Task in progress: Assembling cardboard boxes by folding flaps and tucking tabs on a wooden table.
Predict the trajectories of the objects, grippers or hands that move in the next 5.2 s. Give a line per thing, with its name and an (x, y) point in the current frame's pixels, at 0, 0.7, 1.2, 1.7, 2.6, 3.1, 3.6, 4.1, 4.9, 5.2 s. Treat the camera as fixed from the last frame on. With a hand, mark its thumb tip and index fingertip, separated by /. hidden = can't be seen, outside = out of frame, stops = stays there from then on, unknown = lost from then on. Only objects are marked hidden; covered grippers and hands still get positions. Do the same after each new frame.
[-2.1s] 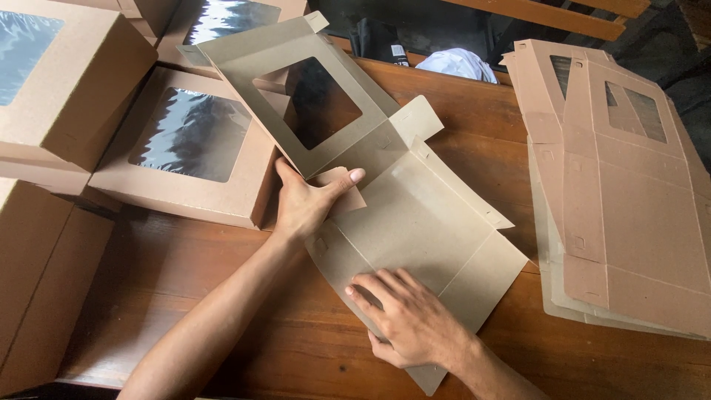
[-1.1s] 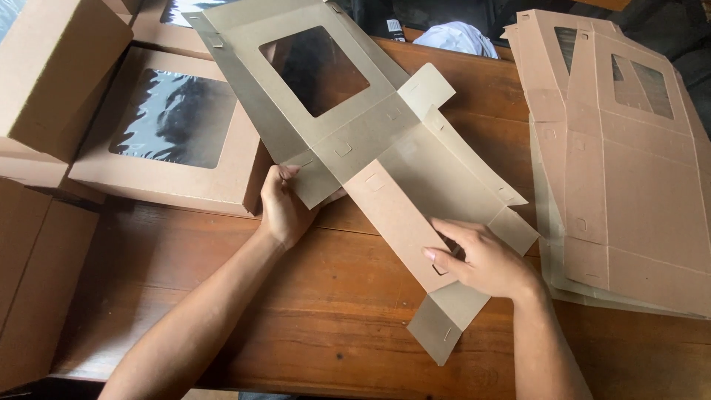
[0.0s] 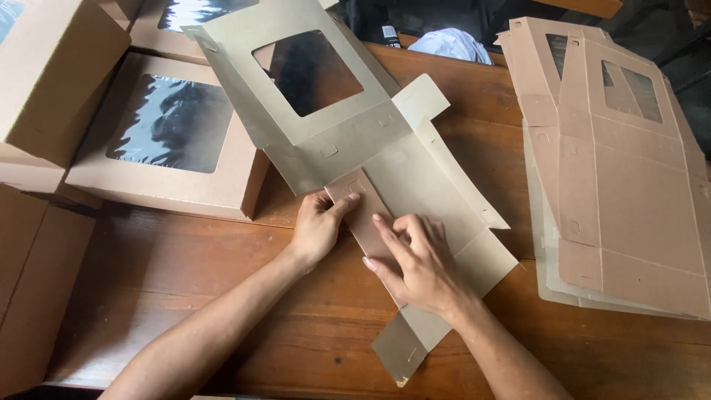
unfolded cardboard box with window: (380, 164) (393, 166) (388, 156) (362, 128) (369, 121) (363, 115) (359, 116) (359, 118) (353, 128) (351, 133)
left hand: (363, 192)/(366, 205) (377, 211)/(369, 248) (376, 210)/(369, 248) (336, 167)/(329, 207) (360, 196)/(356, 232) (373, 211)/(359, 248) (381, 218)/(370, 254) (367, 202)/(352, 244) (320, 164)/(322, 201) (298, 147)/(292, 183)
right hand: (369, 263)/(372, 219) (374, 256)/(376, 225) (372, 257)/(375, 231) (371, 287)/(366, 238) (393, 242)/(375, 230) (393, 241)/(380, 230) (394, 240)/(380, 229) (388, 245)/(378, 235) (381, 259)/(369, 256) (374, 263)/(365, 257)

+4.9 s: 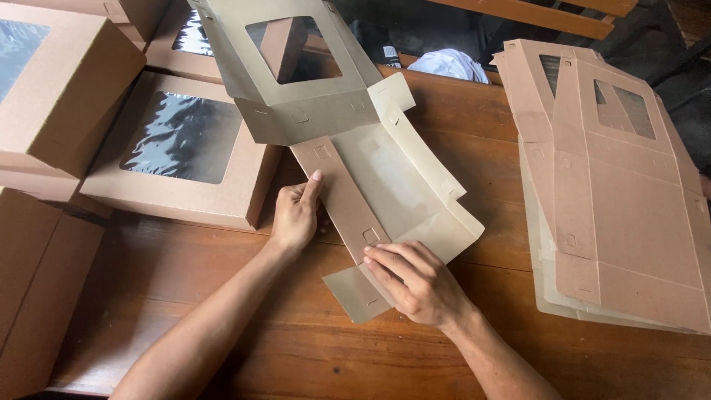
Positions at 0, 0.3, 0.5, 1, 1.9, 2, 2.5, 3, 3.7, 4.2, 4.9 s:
unfolded cardboard box with window: (351, 142) (349, 146) (349, 148) (349, 155) (350, 142) (350, 142) (341, 149) (353, 135) (358, 135) (359, 132) (366, 124)
left hand: (320, 176)/(321, 212) (299, 160)/(293, 194) (297, 164)/(286, 192) (290, 164)/(280, 188) (336, 192)/(310, 188) (337, 191)/(310, 184) (323, 203)/(304, 182) (307, 194)/(307, 185) (346, 208)/(348, 203) (349, 212)/(344, 209) (392, 253)/(386, 258)
right hand: (377, 267)/(366, 264) (371, 271)/(362, 265) (369, 272)/(362, 269) (365, 287)/(360, 280) (403, 265)/(387, 224) (396, 266)/(381, 233) (348, 309)/(346, 265) (380, 282)/(374, 261) (372, 264)/(368, 247) (401, 232)/(418, 208) (397, 242)/(389, 220)

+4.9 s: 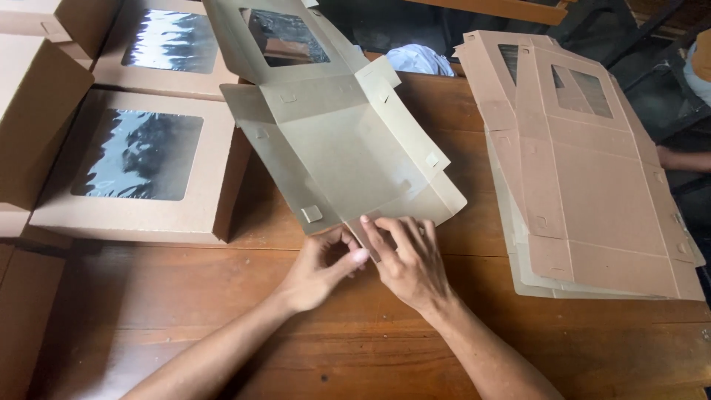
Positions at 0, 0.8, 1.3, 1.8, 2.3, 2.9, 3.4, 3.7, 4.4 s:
unfolded cardboard box with window: (329, 127) (328, 127) (327, 123) (331, 123) (355, 121) (360, 121) (359, 124) (357, 125) (358, 131)
left hand: (367, 254)/(362, 259) (342, 229)/(337, 262) (340, 226)/(341, 262) (344, 228)/(342, 266) (318, 204)/(324, 239) (318, 209)/(320, 235) (308, 198)/(319, 215) (311, 208)/(318, 220) (307, 203)/(319, 214)
right hand: (373, 242)/(362, 221) (429, 208)/(456, 174) (437, 198)/(443, 208) (453, 194)/(446, 211) (463, 189)/(454, 207) (458, 192)/(461, 192) (453, 204)/(460, 162) (454, 206)/(463, 161) (448, 216)/(468, 159)

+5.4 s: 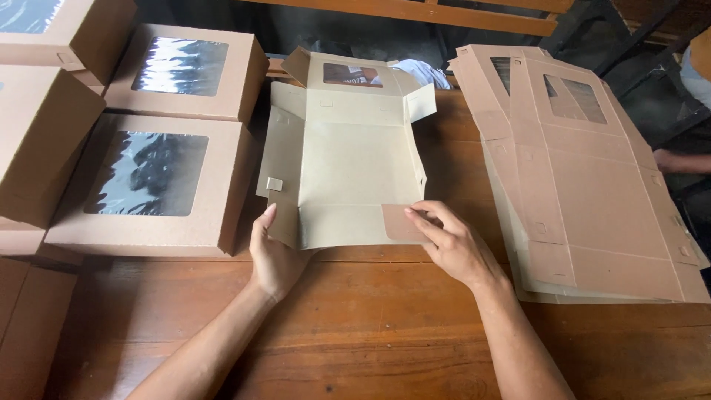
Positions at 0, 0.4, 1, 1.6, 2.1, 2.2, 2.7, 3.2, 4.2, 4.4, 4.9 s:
left hand: (276, 206)/(306, 195) (317, 214)/(312, 193) (306, 227)/(314, 218) (308, 230)/(318, 222) (306, 230)/(316, 225) (304, 231)/(314, 225) (316, 230)/(313, 224) (305, 231)/(312, 229) (321, 228)/(334, 224) (316, 225)/(325, 223) (316, 223)/(324, 222)
right hand: (423, 237)/(407, 213) (427, 230)/(413, 216) (425, 216)/(418, 205) (426, 212)/(435, 213) (422, 209)/(425, 212) (418, 204)/(422, 218) (431, 210)/(435, 227) (430, 211)/(433, 228) (431, 200)/(433, 228) (429, 215)/(436, 243) (437, 211)/(441, 236)

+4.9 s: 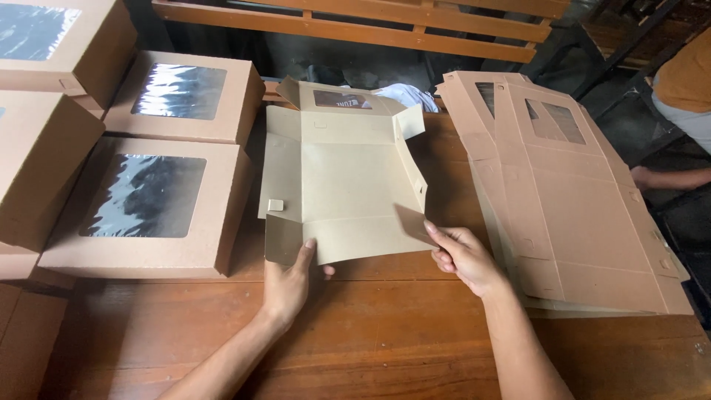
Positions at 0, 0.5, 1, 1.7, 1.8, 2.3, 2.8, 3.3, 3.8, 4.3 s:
unfolded cardboard box with window: (350, 156) (343, 152) (343, 154) (341, 154) (344, 154) (359, 164) (356, 163) (359, 163) (359, 167) (359, 172)
left hand: (311, 239)/(319, 238) (309, 234)/(320, 235) (317, 229)/(306, 225) (300, 236)/(272, 230) (290, 240)/(211, 198) (313, 252)/(296, 240) (300, 238)/(293, 200) (334, 268)/(327, 238) (322, 247)/(323, 241) (331, 256)/(341, 240)
right hand: (428, 226)/(433, 250) (401, 250)/(423, 215) (440, 238)/(441, 212) (420, 252)/(404, 228) (428, 249)/(413, 235) (451, 236)/(455, 228) (434, 228)/(449, 210) (398, 250)/(393, 232) (397, 249)/(385, 228) (369, 265)/(365, 239)

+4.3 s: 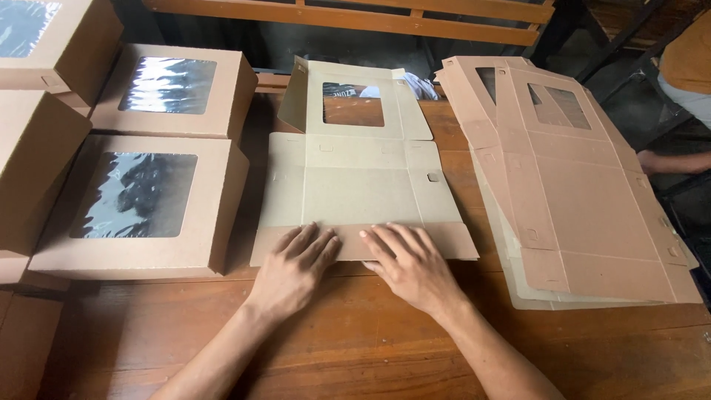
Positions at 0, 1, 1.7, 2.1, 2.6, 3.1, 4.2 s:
unfolded cardboard box with window: (355, 169) (355, 170) (352, 166) (346, 163) (347, 164) (352, 163) (365, 154)
left hand: (328, 256)/(338, 239) (334, 258)/(350, 238) (307, 247)/(313, 220) (308, 250)/(312, 222) (311, 257)/(316, 226) (331, 277)/(328, 222) (344, 275)/(320, 212)
right hand: (368, 264)/(363, 238) (400, 253)/(380, 232) (417, 248)/(407, 227) (424, 239)/(414, 224) (417, 246)/(412, 228) (400, 261)/(406, 203) (457, 221)/(418, 211)

